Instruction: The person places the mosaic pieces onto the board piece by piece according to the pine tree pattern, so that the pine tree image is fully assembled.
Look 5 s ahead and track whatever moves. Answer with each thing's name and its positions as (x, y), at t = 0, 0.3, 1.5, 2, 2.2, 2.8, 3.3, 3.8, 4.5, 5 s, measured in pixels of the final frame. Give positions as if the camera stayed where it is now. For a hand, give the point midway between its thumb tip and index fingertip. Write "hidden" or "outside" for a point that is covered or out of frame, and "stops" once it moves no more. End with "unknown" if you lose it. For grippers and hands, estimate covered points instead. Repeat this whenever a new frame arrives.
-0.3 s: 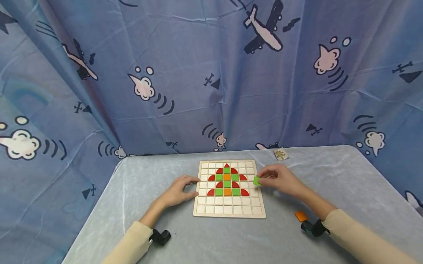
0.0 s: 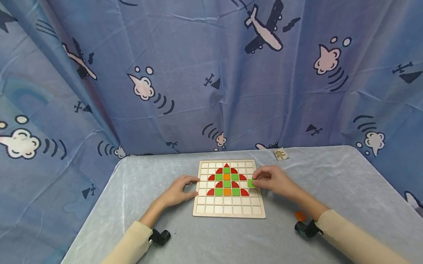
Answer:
green square mosaic tile: (251, 183) (240, 190) (227, 200) stops
orange square mosaic tile: (300, 216) (300, 216) (300, 216) (300, 216) (300, 216) (300, 216) (300, 216) (300, 217) (302, 217) (287, 209)
right hand: (259, 182) (248, 189) (234, 197) (241, 194) (250, 191) (288, 193) (305, 208) (306, 215) (307, 215) (293, 206)

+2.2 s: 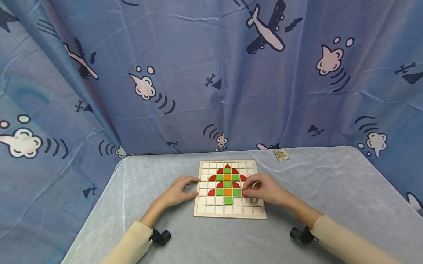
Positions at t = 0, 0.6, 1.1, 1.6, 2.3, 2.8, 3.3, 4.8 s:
orange square mosaic tile: (302, 217) (302, 217) (302, 217) (302, 218) (303, 218) (288, 210) (266, 205) hidden
right hand: (251, 192) (290, 194) (306, 209) (307, 216) (309, 216) (294, 207) (272, 204) unknown

